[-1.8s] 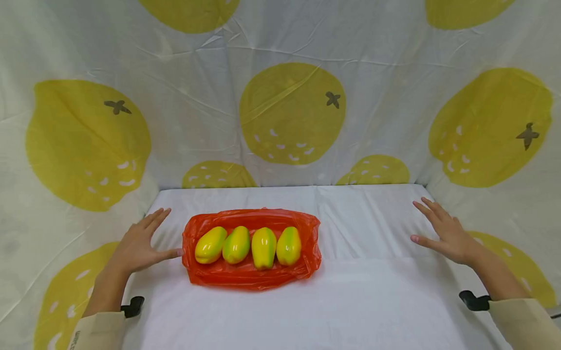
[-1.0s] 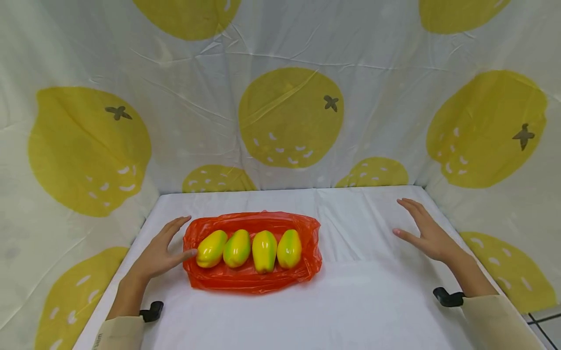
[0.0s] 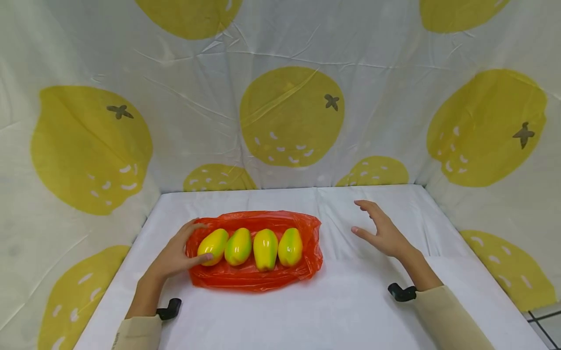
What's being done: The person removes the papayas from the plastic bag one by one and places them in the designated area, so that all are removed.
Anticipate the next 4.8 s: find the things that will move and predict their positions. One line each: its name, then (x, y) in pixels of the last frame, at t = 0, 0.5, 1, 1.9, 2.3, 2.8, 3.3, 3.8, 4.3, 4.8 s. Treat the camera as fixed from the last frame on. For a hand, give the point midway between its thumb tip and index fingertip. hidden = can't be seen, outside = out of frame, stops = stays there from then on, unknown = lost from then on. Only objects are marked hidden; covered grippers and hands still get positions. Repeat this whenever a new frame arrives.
yellow-green papaya: (290, 247) (290, 247) (290, 247) (290, 247) (290, 247) (290, 246) (289, 245) (292, 241) (300, 235) (317, 228)
right hand: (349, 217) (328, 222) (310, 230) (293, 239) (289, 241) (286, 243) (283, 243) (285, 241) (294, 233) (310, 226)

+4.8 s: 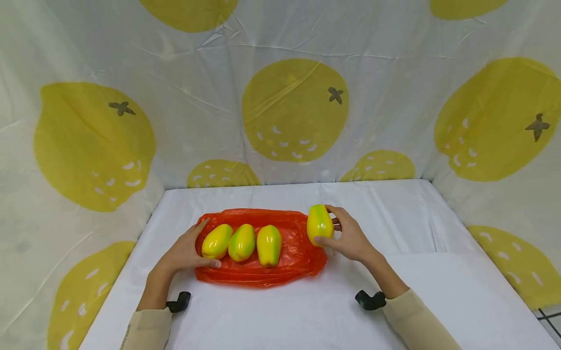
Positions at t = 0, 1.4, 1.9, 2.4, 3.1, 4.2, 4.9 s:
yellow-green papaya: (320, 225) (345, 233) (344, 239) (345, 241) stops
right hand: (313, 223) (339, 229) (338, 235) (339, 237) (341, 231) (330, 219) (313, 220)

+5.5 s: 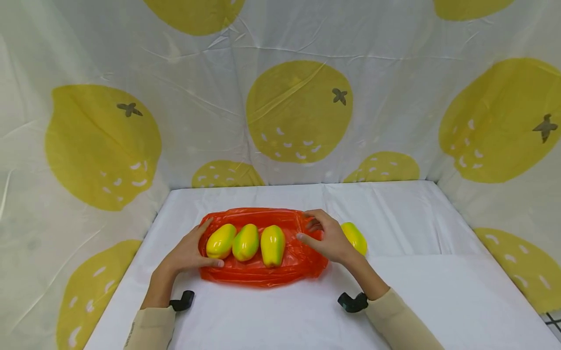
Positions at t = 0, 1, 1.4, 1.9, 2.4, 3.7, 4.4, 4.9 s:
yellow-green papaya: (273, 246) (273, 246) (273, 246) (272, 244) (277, 240) (296, 232) (320, 224) (336, 221)
right hand: (294, 227) (274, 235) (269, 240) (265, 246) (269, 242) (290, 230) (315, 223) (331, 220)

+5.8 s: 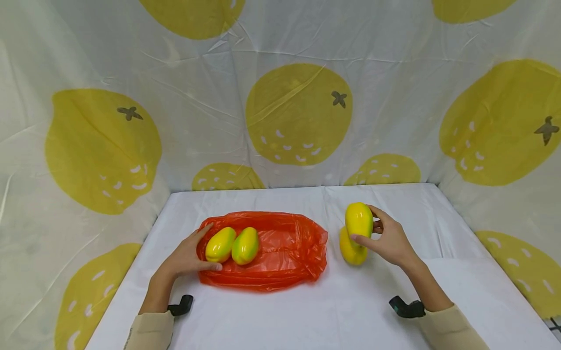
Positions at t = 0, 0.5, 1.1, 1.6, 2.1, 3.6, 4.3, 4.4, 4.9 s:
yellow-green papaya: (359, 223) (373, 223) (383, 231) (381, 237) (378, 238) stops
right hand: (354, 221) (370, 220) (379, 228) (377, 234) (373, 234) (383, 219) (371, 212) (370, 211) (360, 209)

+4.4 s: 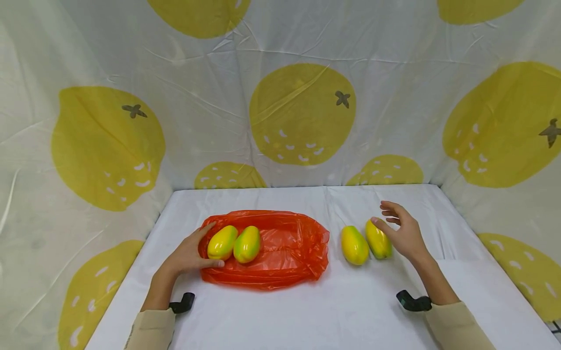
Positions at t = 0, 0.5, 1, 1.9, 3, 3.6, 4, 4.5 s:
right hand: (372, 211) (362, 209) (348, 209) (320, 211) (278, 224) (260, 232) (252, 234) (245, 238)

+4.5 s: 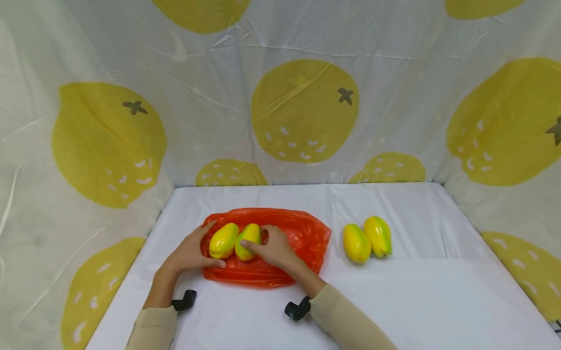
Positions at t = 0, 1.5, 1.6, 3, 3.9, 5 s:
yellow-green papaya: (248, 242) (263, 236) (264, 236) (302, 225) (343, 220) (384, 217)
right hand: (246, 236) (258, 233) (259, 233) (298, 225) (340, 217) (382, 214)

